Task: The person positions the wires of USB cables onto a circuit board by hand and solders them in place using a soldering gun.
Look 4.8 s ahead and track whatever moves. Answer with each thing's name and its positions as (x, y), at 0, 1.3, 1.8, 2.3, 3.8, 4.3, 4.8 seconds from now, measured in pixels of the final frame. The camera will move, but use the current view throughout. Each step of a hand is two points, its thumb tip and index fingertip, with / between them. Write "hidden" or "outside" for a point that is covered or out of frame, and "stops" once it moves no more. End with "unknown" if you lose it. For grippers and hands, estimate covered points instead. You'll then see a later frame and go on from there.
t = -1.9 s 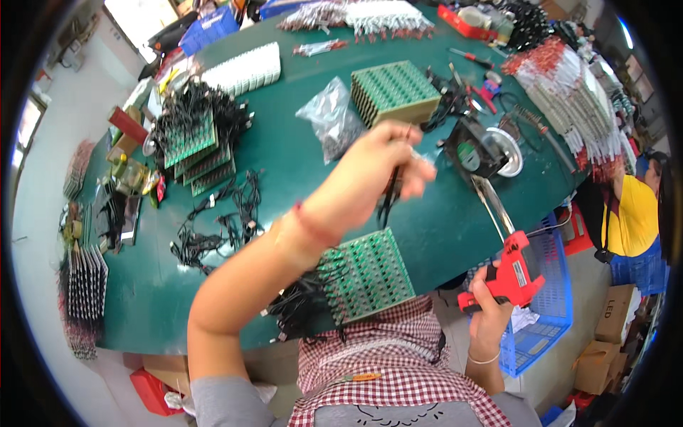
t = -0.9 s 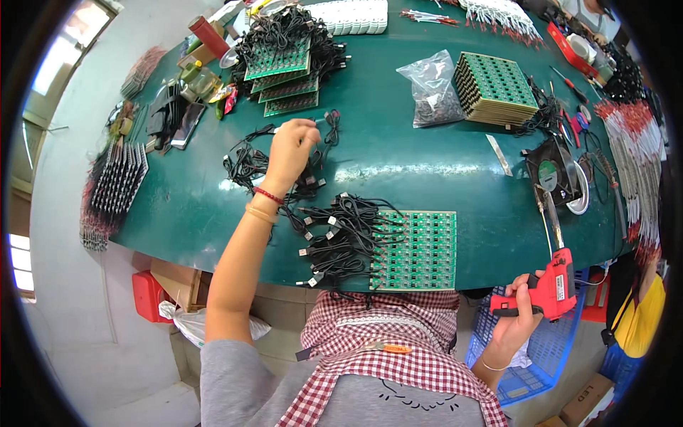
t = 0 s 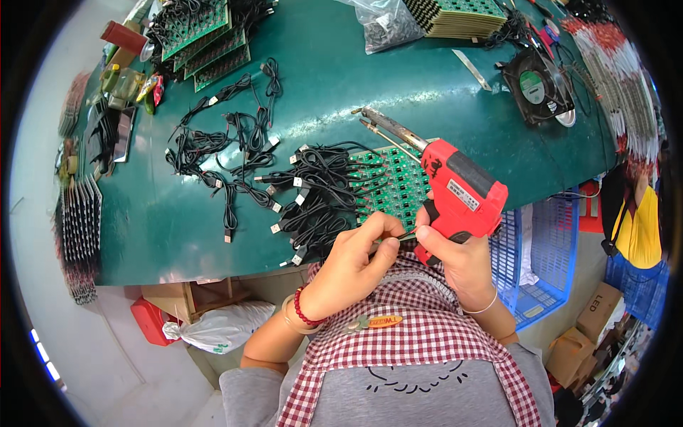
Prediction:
red soldering gun: (459, 192) (489, 249) (486, 254) (482, 255) (504, 261) (480, 265) (484, 264)
black USB cable: (382, 244) (333, 190) stops
left hand: (394, 241)/(396, 238) (381, 192)/(374, 189) (380, 189)/(377, 188) stops
right hand: (422, 229)/(425, 215) (468, 266)/(470, 250) (463, 272)/(466, 257) (458, 274)/(461, 261) (477, 275)/(474, 268) (452, 285)/(453, 276) (458, 281)/(456, 278)

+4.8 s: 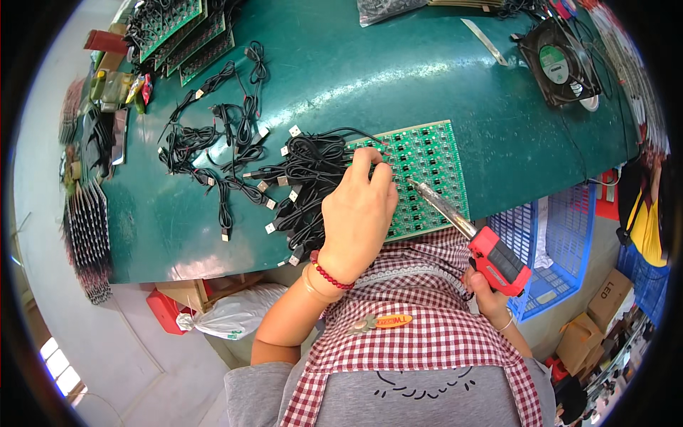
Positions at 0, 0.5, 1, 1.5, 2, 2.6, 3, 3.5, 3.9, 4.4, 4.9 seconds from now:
red soldering gun: (497, 260) (498, 253) (491, 251) (502, 250) (618, 159) (607, 223) (536, 195) (451, 194) (457, 174) (458, 190) (439, 199)
black USB cable: (331, 184) (312, 180) (317, 180) (319, 179) hidden hidden hidden hidden hidden hidden hidden
black USB cable: (226, 120) (226, 120) (226, 120) (226, 120) (226, 120) (221, 121) (351, 226) (413, 257) (384, 238) (428, 266) (420, 282)
left hand: (388, 184)/(384, 182) (381, 178)/(377, 174) (388, 174)/(385, 174) (389, 174)/(387, 173) (381, 178)/(380, 172) (226, 133)/(221, 132) (326, 227)/(332, 191) (377, 260)/(383, 252) (321, 240)/(335, 218) (401, 257)/(402, 259) (399, 244)/(402, 264)
right hand: (469, 278)/(467, 274) (469, 273)/(470, 265) (466, 270)/(469, 254) (477, 267)/(479, 249) (603, 161)/(601, 159) (589, 215)/(592, 200) (498, 219)/(506, 185) (423, 238)/(431, 195) (420, 220)/(430, 194) (428, 237)/(437, 202) (417, 250)/(422, 222)

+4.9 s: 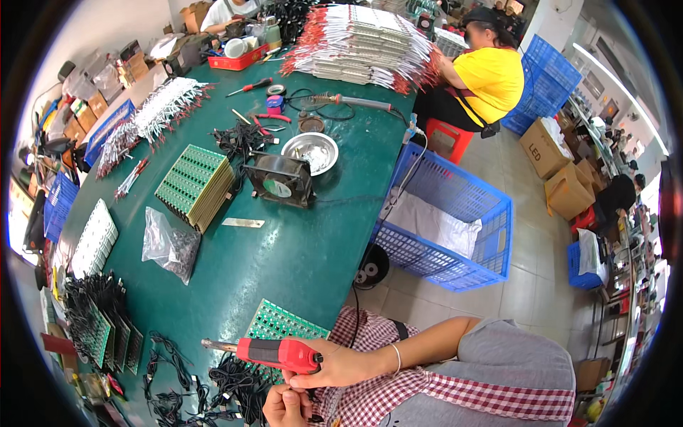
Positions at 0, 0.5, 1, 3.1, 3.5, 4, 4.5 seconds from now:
red soldering gun: (277, 353) (279, 366) (305, 315) (268, 359) (271, 348) (274, 346) (274, 352)
black USB cable: (303, 397) (301, 396) (284, 388) (282, 403) (285, 392) stops
left hand: (289, 387)/(303, 393) (293, 388)/(300, 395) (298, 372)/(295, 375) (279, 400)/(278, 397) (272, 383)/(270, 386) (280, 390)/(279, 390) (286, 387)/(286, 390)
right hand: (291, 384)/(284, 369) (294, 385)/(279, 360) (306, 352)/(301, 342) (284, 388)/(270, 367) (283, 378)/(275, 357) (286, 378)/(279, 361) (287, 382)/(279, 364)

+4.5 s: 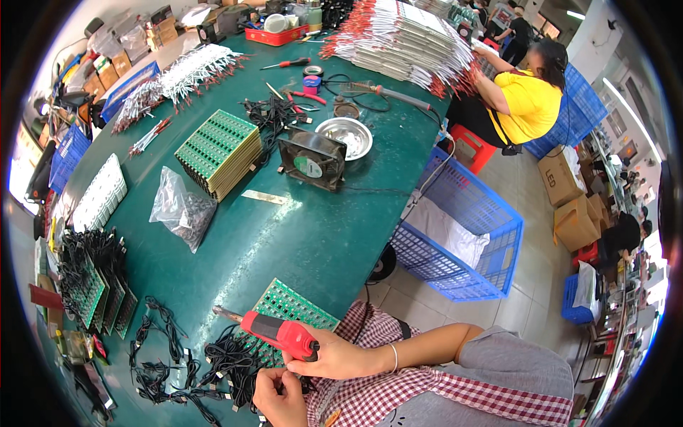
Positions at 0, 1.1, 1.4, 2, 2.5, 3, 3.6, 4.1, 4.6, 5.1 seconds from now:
red soldering gun: (280, 334) (287, 331) (288, 326) (305, 312) (395, 303) (390, 319) (395, 315) (398, 310) (396, 311) (399, 316)
black USB cable: (288, 381) (293, 379) (287, 381) (295, 368) (246, 360) (245, 363) stops
left hand: (287, 372)/(286, 374) (293, 372)/(293, 376) (289, 373)/(287, 375) (295, 359)/(290, 359) (278, 344)/(275, 345) stops
right hand: (289, 367)/(282, 347) (296, 366)/(290, 349) (299, 364)/(291, 346) (308, 351)/(304, 343) (390, 335)/(383, 323) (384, 346)/(381, 336) (389, 343)/(385, 334) (391, 336)/(385, 323) (391, 337)/(385, 323) (394, 345)/(389, 336)

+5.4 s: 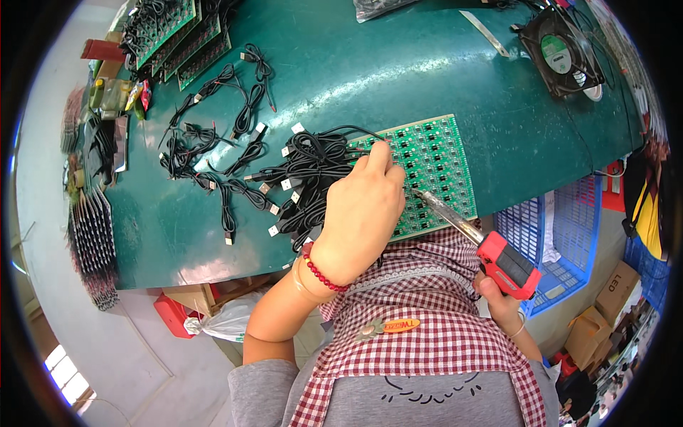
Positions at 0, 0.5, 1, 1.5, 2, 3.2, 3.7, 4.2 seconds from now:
red soldering gun: (507, 265) (502, 267) (518, 262) (540, 244) (559, 238) (471, 192) (525, 232) (506, 260)
black USB cable: (260, 65) (260, 65) (260, 65) (260, 65) (240, 99) (400, 238) (324, 210) (320, 210)
left hand: (393, 187)/(390, 185) (393, 186)/(388, 184) (391, 187)/(387, 184) (346, 147)/(347, 139) (250, 73)/(250, 73) (413, 234)/(408, 227) (392, 198)/(387, 195) (389, 193)/(384, 193)
right hand: (475, 284)/(479, 275) (472, 283)/(476, 272) (487, 279)/(488, 269) (518, 256)/(515, 234) (536, 247)/(533, 223) (430, 235)/(434, 221) (492, 252)/(494, 231) (479, 280)/(483, 265)

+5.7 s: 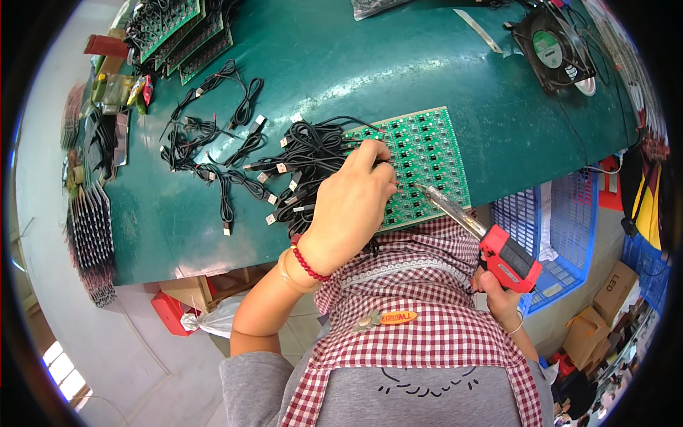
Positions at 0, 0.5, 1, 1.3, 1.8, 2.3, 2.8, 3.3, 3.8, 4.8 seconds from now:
red soldering gun: (509, 258) (501, 260) (507, 261) (508, 259) (517, 253) (537, 236) (518, 172) (493, 183) (488, 180) (522, 239)
black USB cable: (246, 104) (246, 104) (246, 104) (246, 104) (246, 104) (253, 99) (361, 237) (405, 237) (412, 231) (319, 215)
left hand: (392, 187)/(386, 183) (390, 190)/(387, 183) (388, 190)/(386, 182) (388, 188)/(385, 181) (380, 188)/(379, 175) (247, 99)/(239, 84) (356, 180)/(373, 202) (416, 228)/(410, 223) (416, 224)/(411, 224) (390, 194)/(386, 195)
right hand: (478, 281)/(482, 263) (471, 282)/(473, 266) (476, 280)/(478, 269) (476, 279)/(479, 266) (487, 269)/(487, 263) (511, 249)/(509, 230) (470, 206)/(483, 167) (441, 222)/(443, 207) (440, 222)/(444, 204) (493, 258)/(494, 236)

